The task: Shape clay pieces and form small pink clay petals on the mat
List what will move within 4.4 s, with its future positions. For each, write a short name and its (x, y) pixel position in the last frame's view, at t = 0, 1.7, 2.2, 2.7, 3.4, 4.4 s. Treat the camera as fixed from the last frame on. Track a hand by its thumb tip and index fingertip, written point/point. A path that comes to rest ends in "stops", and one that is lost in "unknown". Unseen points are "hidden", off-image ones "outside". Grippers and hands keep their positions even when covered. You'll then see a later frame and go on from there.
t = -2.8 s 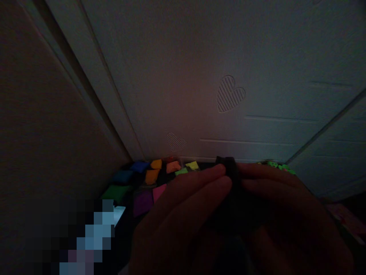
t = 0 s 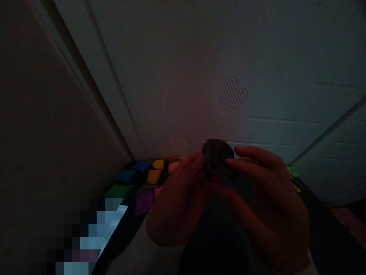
black clay lump: (218, 157) (202, 168) (206, 174) (212, 161) (219, 156) (237, 179)
right hand: (228, 191)/(231, 162) (214, 192)/(209, 178) (218, 194)/(208, 184) (232, 191)/(228, 177) (244, 170)/(245, 147) (249, 161)/(233, 172)

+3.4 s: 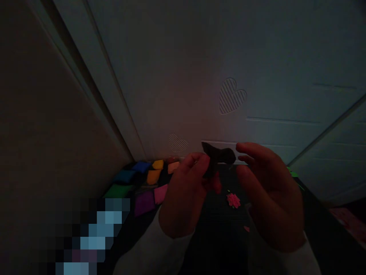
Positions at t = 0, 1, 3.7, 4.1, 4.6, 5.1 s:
black clay lump: (217, 157) (235, 179) hidden hidden hidden hidden
left hand: (207, 157)/(212, 162) (233, 188)/(239, 181) outside/(67, 259) outside/(82, 268) (204, 229)/(204, 210) (208, 221)/(208, 199)
right hand: (241, 171)/(242, 148) (246, 162)/(230, 172) outside outside (217, 237)/(212, 217) (209, 206)/(201, 204)

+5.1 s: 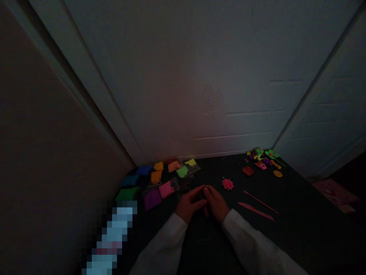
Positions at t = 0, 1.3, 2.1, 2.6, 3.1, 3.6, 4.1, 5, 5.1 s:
black clay lump: hidden (202, 193) (201, 196) (202, 201) (204, 195) (200, 197) (204, 201) (211, 198) (209, 200)
left hand: (206, 202)/(204, 186) (196, 192)/(195, 187) (208, 204)/(204, 187) (206, 200)/(207, 200) (199, 194)/(198, 189) (203, 202)/(202, 192) (201, 197)/(204, 197) (199, 194)/(206, 195) (200, 195)/(206, 193)
right hand: (205, 190)/(199, 192) (210, 187)/(207, 188) (205, 195)/(204, 191) (203, 199)/(201, 194) (208, 192)/(208, 189) (205, 198)/(200, 195) (202, 211)/(199, 187) (205, 198)/(209, 199) (204, 202)/(205, 198)

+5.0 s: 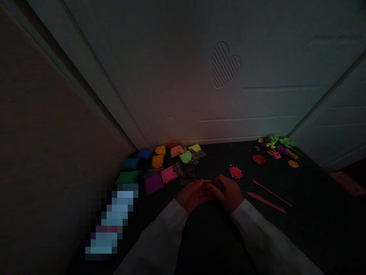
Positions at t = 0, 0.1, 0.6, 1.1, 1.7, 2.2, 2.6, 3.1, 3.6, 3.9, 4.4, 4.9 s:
black clay lump: (217, 185) (215, 186) (211, 184) (206, 179) (206, 181) (203, 182) (203, 181) (206, 179) (200, 181) (206, 182) (196, 177) (191, 177)
left hand: (204, 179)/(211, 181) (205, 181)/(212, 179) (207, 185)/(202, 172) (200, 178)/(200, 174) (203, 182)/(203, 175) (200, 177)/(201, 172) (202, 181)/(204, 172) (204, 179)/(204, 173) (199, 182)/(201, 170) (201, 187)/(206, 172) (199, 176)/(198, 171) (193, 172)/(193, 170)
right hand: (210, 184)/(214, 185) (209, 188)/(211, 184) (209, 188)/(207, 178) (209, 185)/(207, 177) (210, 186)/(209, 182) (209, 188)/(207, 180) (209, 187)/(206, 181) (213, 184)/(206, 176) (208, 190)/(203, 180) (208, 187)/(208, 174) (217, 178)/(216, 169) (218, 176)/(214, 171)

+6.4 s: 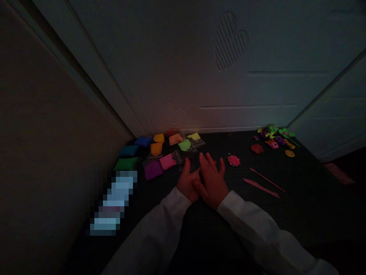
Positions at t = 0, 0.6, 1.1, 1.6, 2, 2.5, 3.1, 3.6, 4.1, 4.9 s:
left hand: (189, 158)/(212, 159) (194, 161)/(213, 156) (179, 157)/(197, 151) (199, 161)/(216, 159) (209, 175)/(209, 161) (201, 168)/(197, 155) (189, 158)/(191, 152) (202, 169)/(202, 158) (200, 166)/(200, 156) (197, 163)/(194, 158)
right hand: (196, 181)/(199, 158) (206, 163)/(207, 146) (171, 215)/(170, 179) (207, 159)/(211, 144) (209, 158)/(203, 155) (201, 179)/(197, 158) (203, 168)/(203, 158) (202, 172)/(200, 161) (202, 170)/(202, 160) (205, 164)/(204, 160)

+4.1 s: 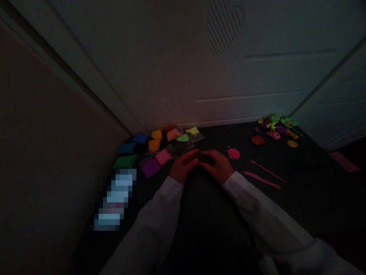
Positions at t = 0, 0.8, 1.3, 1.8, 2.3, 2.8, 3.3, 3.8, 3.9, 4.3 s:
black clay lump: (204, 158) (199, 159) (201, 145) (202, 155) (199, 157) (201, 156) (204, 165) hidden hidden hidden
clear bag of black clay: (180, 150) (180, 150) (180, 150) (180, 150) (180, 150) (180, 150) (180, 151) (149, 143) (146, 143) (183, 151)
left hand: (198, 160)/(198, 151) (195, 158)/(192, 153) (174, 150)/(173, 147) (197, 158)/(196, 151) (205, 165)/(198, 152) (200, 161)/(199, 156) (185, 154)/(175, 144) unknown
right hand: (201, 164)/(201, 154) (203, 158)/(202, 154) (220, 142)/(220, 139) (208, 154)/(206, 150) (206, 155)/(200, 149) (206, 153)/(200, 150) (199, 166)/(199, 161) (196, 169)/(195, 162) (196, 168)/(195, 161) (197, 171)/(194, 158)

